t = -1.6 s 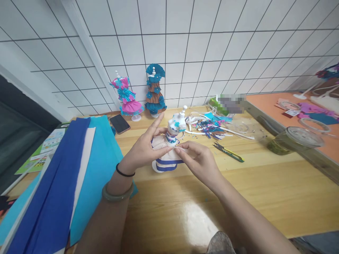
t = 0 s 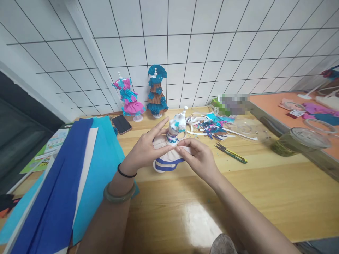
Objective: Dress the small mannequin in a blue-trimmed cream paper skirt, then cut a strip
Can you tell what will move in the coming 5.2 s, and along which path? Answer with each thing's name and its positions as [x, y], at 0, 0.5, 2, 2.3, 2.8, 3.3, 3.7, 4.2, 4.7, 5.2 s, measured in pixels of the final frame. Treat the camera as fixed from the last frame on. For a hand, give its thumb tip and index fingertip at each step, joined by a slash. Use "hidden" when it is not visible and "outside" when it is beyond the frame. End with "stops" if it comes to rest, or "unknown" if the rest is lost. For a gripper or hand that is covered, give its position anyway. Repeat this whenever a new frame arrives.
left hand: [175, 147]/[169, 117] [172, 148]/[168, 117] [168, 144]/[163, 114] [167, 145]/[163, 114] [168, 147]/[164, 115] [168, 147]/[164, 116] [168, 147]/[165, 116] [169, 148]/[166, 116] [170, 148]/[167, 117] [172, 147]/[169, 117]
right hand: [177, 149]/[177, 148] [179, 152]/[177, 155] [173, 160]/[177, 148] [173, 159]/[173, 154] [174, 151]/[173, 151] [178, 151]/[177, 150] [174, 156]/[171, 155] [172, 150]/[171, 150] stops

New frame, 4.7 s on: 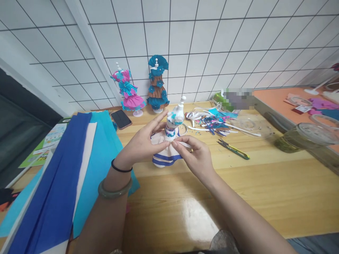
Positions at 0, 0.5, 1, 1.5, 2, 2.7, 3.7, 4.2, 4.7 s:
small white mannequin with blue-trimmed cream skirt: [169, 138] [171, 138] [171, 140] [167, 137] [164, 136] stops
left hand: [171, 143]/[169, 110] [174, 143]/[171, 110] [177, 143]/[173, 110] [171, 138]/[160, 104] [169, 140]/[154, 105] [167, 139]/[157, 105] [168, 139]/[162, 107] [168, 142]/[161, 108] [168, 139]/[165, 111]
right hand: [174, 144]/[173, 144] [174, 143]/[174, 145] [175, 143]/[179, 146] [171, 139]/[174, 140] [167, 138]/[169, 139] [170, 139]/[167, 141] [168, 138]/[170, 140] [168, 139]/[173, 136] [169, 138]/[169, 141]

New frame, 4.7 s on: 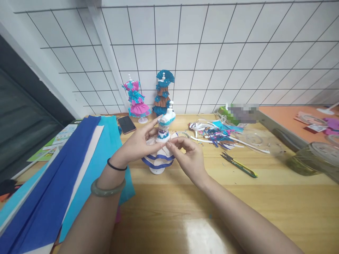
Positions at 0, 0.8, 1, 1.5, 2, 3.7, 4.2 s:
right hand: [169, 143]/[169, 146] [169, 143]/[169, 145] [170, 143]/[168, 145] [169, 145]/[166, 146] [168, 146]/[168, 146] [169, 143]/[173, 143] [175, 138]/[175, 139]

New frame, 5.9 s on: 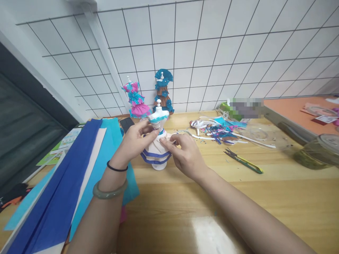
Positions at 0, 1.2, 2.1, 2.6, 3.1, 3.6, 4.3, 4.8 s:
small white mannequin with blue-trimmed cream skirt: [158, 139] [157, 139] [161, 140] [160, 141] [162, 141] [170, 146] [174, 145] [185, 148]
left hand: [161, 131]/[162, 122] [161, 125]/[154, 119] [164, 126]/[154, 121] [164, 127]/[151, 121] [163, 126]/[149, 117] [179, 137]/[165, 116] [183, 140]/[168, 114] [178, 137]/[172, 126]
right hand: [172, 146]/[162, 140] [174, 147]/[166, 142] [179, 150]/[170, 141] [177, 156]/[162, 145] [187, 147]/[178, 133] [170, 151]/[173, 123] [170, 148]/[170, 126] [191, 146]/[180, 124]

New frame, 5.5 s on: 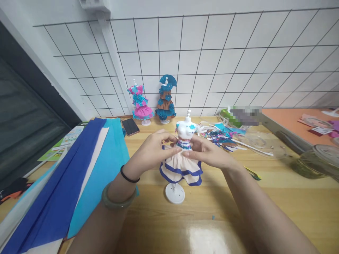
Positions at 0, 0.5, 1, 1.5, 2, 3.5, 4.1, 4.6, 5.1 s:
small white mannequin with blue-trimmed cream skirt: [183, 155] [201, 144] [211, 146] [213, 147] [219, 147] [204, 122] [295, 84] [296, 88] [274, 86]
left hand: [180, 148]/[180, 145] [175, 139]/[179, 131] [181, 143]/[187, 144] [184, 155]/[195, 137] [187, 148]/[193, 150] [202, 147]/[195, 143] [213, 176]/[211, 169] [209, 182]/[214, 180] [205, 184]/[211, 181]
right hand: [184, 154]/[173, 136] [204, 136]/[192, 125] unknown

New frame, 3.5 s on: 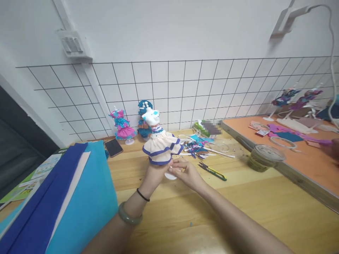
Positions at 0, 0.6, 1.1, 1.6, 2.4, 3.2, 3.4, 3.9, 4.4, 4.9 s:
small white mannequin with blue-trimmed cream skirt: [160, 142] [227, 106] [234, 106] [220, 106] [200, 105] [169, 119] stops
left hand: [173, 160]/[170, 156] [188, 184]/[187, 177] [187, 191]/[191, 188] [185, 194]/[190, 189] [186, 194]/[192, 190] [189, 199]/[193, 193] [188, 196]/[193, 191] stops
right hand: [168, 170]/[168, 170] [214, 126]/[215, 125] [224, 125]/[226, 125] unknown

